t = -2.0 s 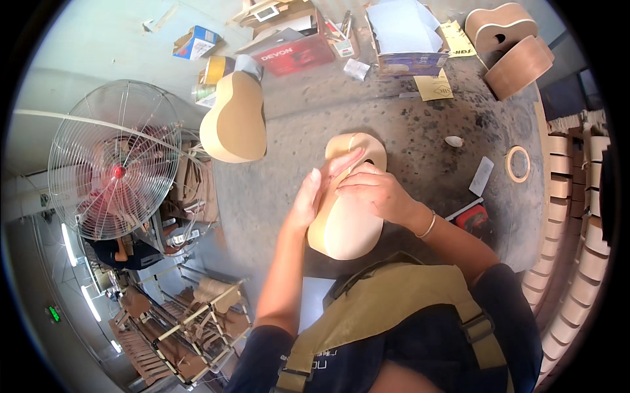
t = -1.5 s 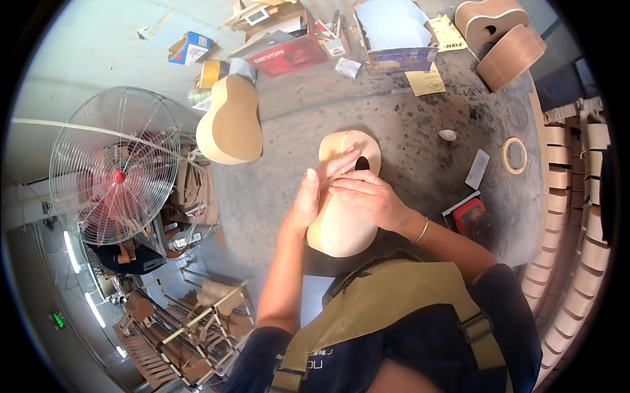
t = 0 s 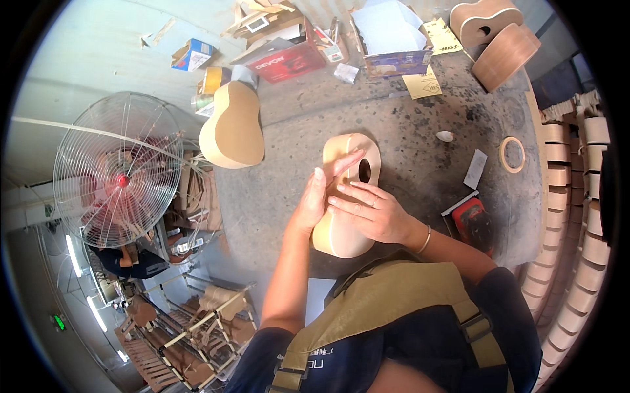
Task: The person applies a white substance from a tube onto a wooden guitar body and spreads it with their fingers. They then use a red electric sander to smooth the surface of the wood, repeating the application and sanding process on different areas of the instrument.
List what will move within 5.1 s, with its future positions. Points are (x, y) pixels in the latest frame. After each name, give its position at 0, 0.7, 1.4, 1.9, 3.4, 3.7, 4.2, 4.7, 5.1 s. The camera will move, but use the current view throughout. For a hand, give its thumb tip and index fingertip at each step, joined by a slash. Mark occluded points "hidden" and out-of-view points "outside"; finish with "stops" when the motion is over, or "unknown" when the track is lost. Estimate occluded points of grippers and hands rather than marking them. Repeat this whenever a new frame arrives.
small white glue bottle: (445, 137) (445, 137) (445, 137) (397, 173) (351, 210) (351, 210) (355, 207) (365, 196) (371, 189)
left hand: (315, 169)/(358, 154) (313, 167)/(359, 154) (300, 170)/(352, 156) (297, 164)/(355, 153) (298, 164)/(356, 151) (300, 165)/(355, 151) stops
right hand: (351, 218)/(337, 205) (363, 197)/(352, 185) (445, 155)/(464, 126) (398, 181)/(393, 165) (369, 217)/(351, 208) (367, 218)/(351, 209) (370, 214)/(355, 204) (375, 203)/(363, 191) (378, 194)/(372, 182)

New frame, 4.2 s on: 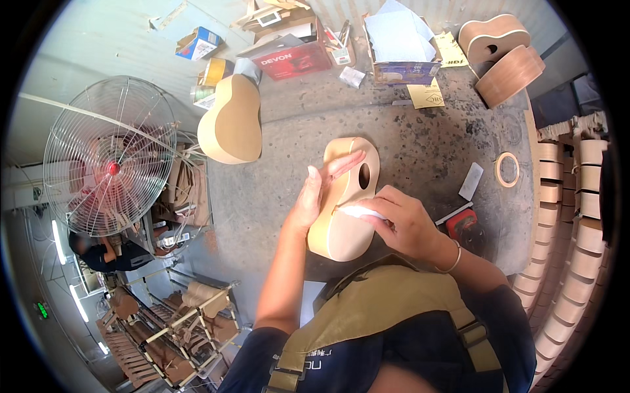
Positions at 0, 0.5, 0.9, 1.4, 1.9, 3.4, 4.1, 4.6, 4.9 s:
light wooden guitar body with sound hole: (345, 199) (345, 199) (344, 199) (347, 199) (352, 199) (335, 197) (341, 214) (377, 228) (381, 228)
small white glue bottle: (358, 210) (367, 200) (372, 193) (423, 153) (448, 133) stops
red and black electric sander: (462, 225) (462, 225) (462, 225) (462, 225) (462, 225) (466, 237) (469, 267) (393, 276) (339, 233)
left hand: (306, 165)/(359, 155) (308, 166)/(358, 156) (308, 166)/(358, 154) (297, 165)/(353, 156) (292, 164)/(349, 154) (297, 215)/(281, 201) (299, 228)/(304, 220) (348, 245)/(349, 240) (351, 245)/(351, 243)
right hand: (370, 219)/(356, 207) (375, 208)/(365, 195) (378, 199)/(374, 187) (420, 161)/(419, 140) (448, 135)/(454, 126) (451, 224)/(473, 196) (486, 237)/(475, 228) (439, 212)/(458, 194) (373, 189)/(379, 161)

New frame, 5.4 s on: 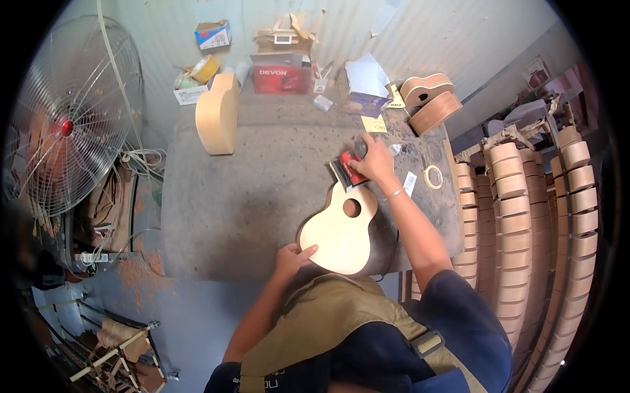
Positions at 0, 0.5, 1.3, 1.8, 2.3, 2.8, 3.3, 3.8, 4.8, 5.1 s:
light wooden guitar body with sound hole: (341, 226) (337, 231) (333, 225) (337, 224) (333, 224) (330, 223) (326, 215) (336, 215) (333, 224) (333, 226)
red and black electric sander: (351, 165) (338, 190) (306, 212) (305, 237) (362, 183) (375, 242) (403, 248) (402, 227) (399, 221) (409, 224)
left hand: (314, 247)/(309, 251) (311, 247)/(309, 250) (306, 253)/(305, 244) (260, 235)/(297, 240) (294, 241)/(300, 246) (295, 238)/(296, 241) (292, 232)/(297, 235) (356, 260)/(352, 254) (342, 224)/(337, 181) (343, 213)/(330, 183)
right hand: (350, 165)/(358, 140) (340, 191)/(346, 165) (307, 213)/(314, 184) (304, 238)/(306, 213) (364, 180)/(372, 157) (378, 249)/(390, 223) (407, 248)/(424, 232) (407, 229)/(418, 212) (408, 222)/(418, 197) (372, 160)/(376, 141)

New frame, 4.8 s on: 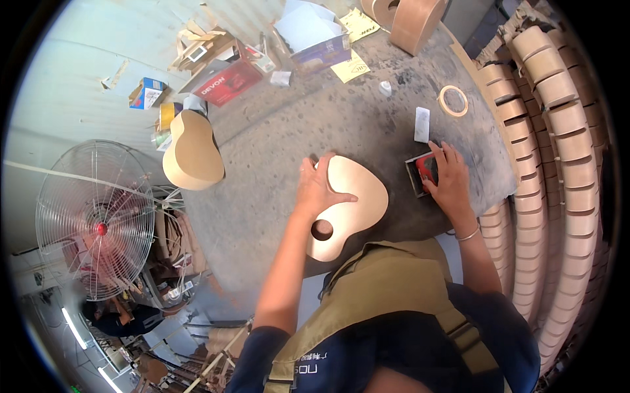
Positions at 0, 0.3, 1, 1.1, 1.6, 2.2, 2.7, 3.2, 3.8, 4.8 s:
left hand: (353, 202)/(331, 157) (351, 189)/(326, 161) (358, 181)/(342, 163) (359, 181)/(343, 164) (360, 182)/(337, 163) (356, 183)/(334, 164) (354, 183)/(333, 165) (357, 182)/(333, 164) (356, 183)/(334, 165) (349, 184)/(324, 163)
right hand: (432, 176)/(433, 143) (351, 124)/(344, 100) (283, 63)/(283, 60) (286, 59)/(286, 58) (281, 66)/(284, 60) (279, 69)/(281, 63) (279, 67)/(283, 66) (277, 67)/(278, 66) (273, 65)/(273, 68) (341, 166)/(336, 163)

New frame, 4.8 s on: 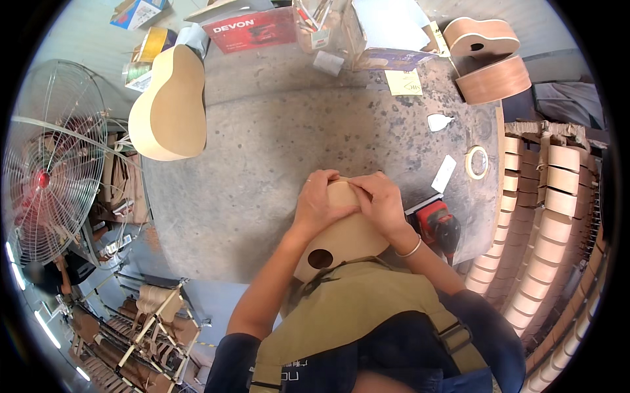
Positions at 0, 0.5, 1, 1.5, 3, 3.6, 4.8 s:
small white glue bottle: (439, 122) (439, 122) (439, 122) (439, 122) (439, 122) (439, 122) (420, 143)
left hand: (355, 206)/(335, 174) (357, 163)/(376, 174) (351, 156)/(374, 174) (334, 151)/(364, 163) (330, 150)/(360, 156) (347, 168)/(359, 168) (349, 183)/(351, 180)
right hand: (357, 188)/(353, 183) (357, 188)/(352, 180) (356, 191)/(349, 180) (343, 214)/(350, 180) (353, 225)/(362, 186) (413, 167)/(430, 153) (412, 145)/(426, 136)

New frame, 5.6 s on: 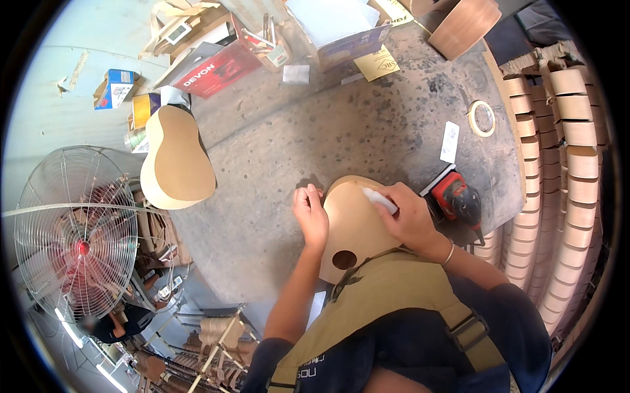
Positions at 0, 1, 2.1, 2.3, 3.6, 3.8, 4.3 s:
light wooden guitar body with sound hole: (356, 226) (357, 225) (358, 226) (359, 226) (343, 223) (343, 223) (349, 218)
small white glue bottle: (379, 200) (375, 199) (394, 207) (405, 197) (420, 90) (420, 89) (425, 92)
left hand: (309, 184)/(317, 197) (311, 188)/(317, 197) (309, 188)/(314, 198) (313, 190)/(313, 195) (293, 267)/(297, 269) (299, 258)/(300, 262) (326, 247)/(309, 244)
right hand: (379, 207)/(380, 194) (373, 206)/(374, 195) (387, 211)/(392, 202) (398, 201)/(401, 194) (413, 96)/(416, 85) (410, 96)/(415, 80) (444, 191)/(458, 166)

